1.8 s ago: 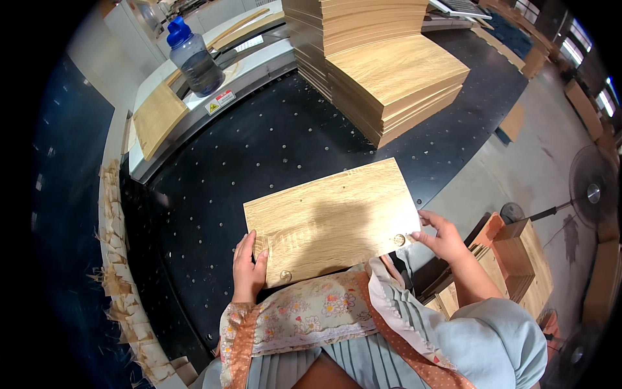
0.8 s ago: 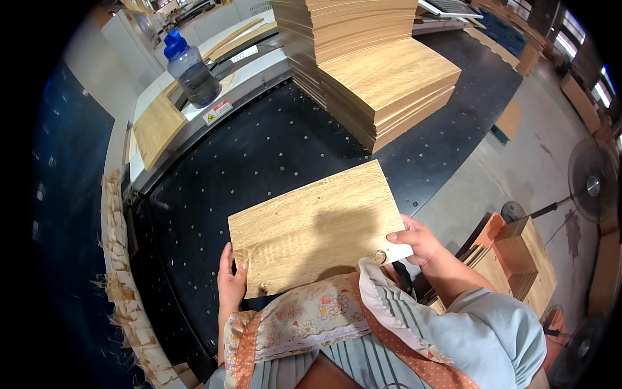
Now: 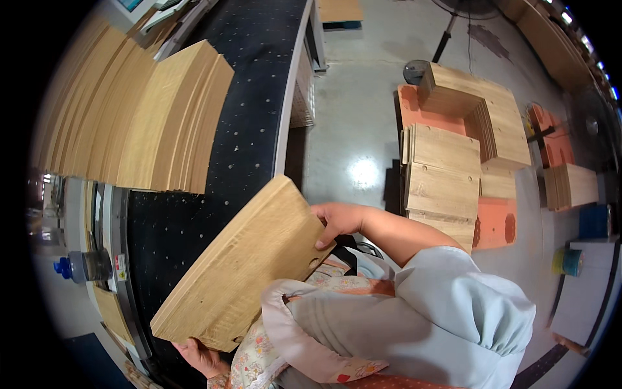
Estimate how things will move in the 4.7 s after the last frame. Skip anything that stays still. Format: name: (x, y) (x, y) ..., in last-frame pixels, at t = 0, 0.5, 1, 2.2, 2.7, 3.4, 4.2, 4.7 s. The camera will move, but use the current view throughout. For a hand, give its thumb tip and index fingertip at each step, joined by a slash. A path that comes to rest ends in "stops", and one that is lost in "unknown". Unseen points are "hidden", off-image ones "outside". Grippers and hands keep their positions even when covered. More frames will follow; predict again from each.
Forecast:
light wood panels with drilled holes: (243, 267) (252, 257) (300, 166) (429, 242) (432, 241) hidden hidden hidden
plain light wood panel: (165, 112) (165, 112) (165, 112) (165, 112) (165, 112) (165, 112) (165, 112) (190, 90)
left hand: (188, 339)/(169, 322) (179, 307)/(151, 279) (182, 161)/(168, 130) (255, 248)/(255, 234) (263, 257)/(254, 250) (242, 298)/(228, 287) (247, 297)/(235, 291) (247, 300)/(237, 295)
right hand: (317, 248)/(294, 228) (324, 230)/(312, 195) (370, 196)/(378, 175) (422, 256)/(415, 261) (411, 260)/(411, 262) (287, 146)/(281, 144) (143, 187)/(130, 173) (201, 104)/(197, 95)

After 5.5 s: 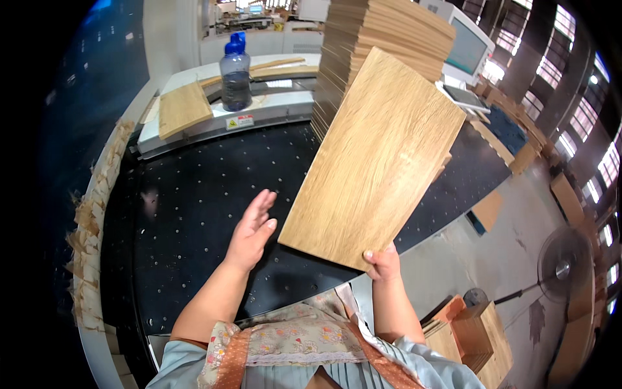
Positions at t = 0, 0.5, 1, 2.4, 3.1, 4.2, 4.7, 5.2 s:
plain light wood panel: (369, 163) (331, 168) (225, 185) (217, 199) (229, 199) (195, 222) (175, 207) (178, 196)
light wood panel with drilled holes: hidden hidden hidden hidden hidden (131, 183) (131, 183) (238, 148)
left hand: (273, 222)/(268, 193) (271, 235)/(270, 209) (271, 255)/(266, 204) (207, 255)/(206, 221) (231, 265)/(228, 223) (208, 233)/(217, 218) (181, 234)/(188, 224) (174, 238)/(179, 223)
right hand: (367, 254)/(367, 222) (351, 268)/(344, 236) (327, 247)/(310, 226) (336, 221)/(315, 215) (322, 256)/(315, 228) (258, 246)/(243, 236) (267, 182)/(264, 172) (282, 173)/(288, 160)

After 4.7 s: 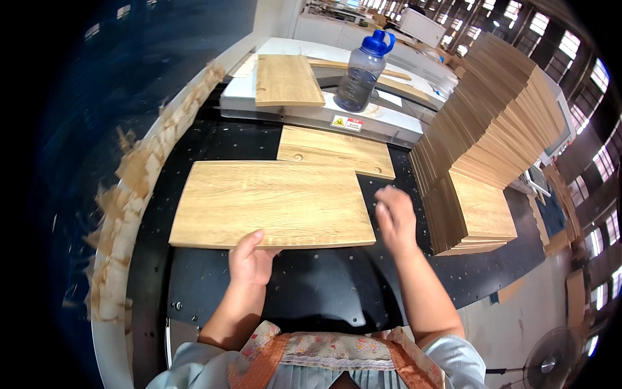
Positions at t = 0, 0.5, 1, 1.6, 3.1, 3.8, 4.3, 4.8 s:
plain light wood panel: (272, 204) (285, 190) (273, 178) (290, 159) (252, 140) (261, 138) (267, 141) (267, 141)
light wood panel with drilled holes: (335, 151) (340, 155) (360, 248) (359, 252) (353, 252) (361, 257) (356, 255) (328, 263)
left hand: (260, 231)/(269, 219) (250, 233)/(256, 213) (243, 192)/(249, 186) (275, 186)/(269, 171) (272, 167)/(263, 149) (258, 165)/(253, 145) (329, 232)/(330, 203) (325, 251)/(320, 221)
right hand: (376, 211)/(377, 200) (370, 193)/(379, 182) (389, 303)/(405, 283) (389, 312)/(404, 293) (402, 311)/(409, 296) (397, 314)/(405, 299) (391, 310)/(398, 294) (442, 264)/(466, 253)

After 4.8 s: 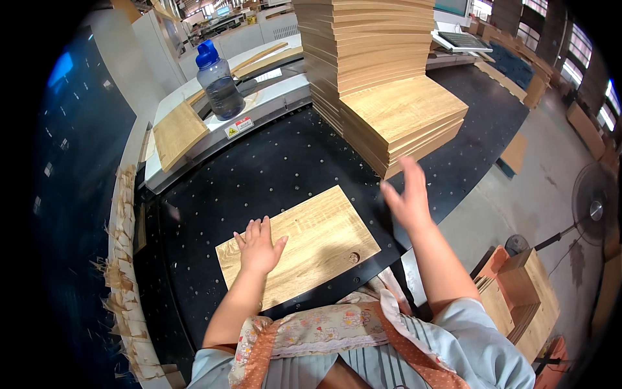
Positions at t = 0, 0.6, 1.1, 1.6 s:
light wood panel with drilled holes: (296, 248) (306, 252) (347, 262) (396, 275)
left hand: (281, 241)/(262, 220) (293, 243)/(275, 220) (340, 252)/(328, 223) (394, 275)/(401, 244)
right hand: (384, 187)/(399, 161) (362, 214)/(366, 197) (427, 248)/(433, 254) (406, 265)/(417, 252)

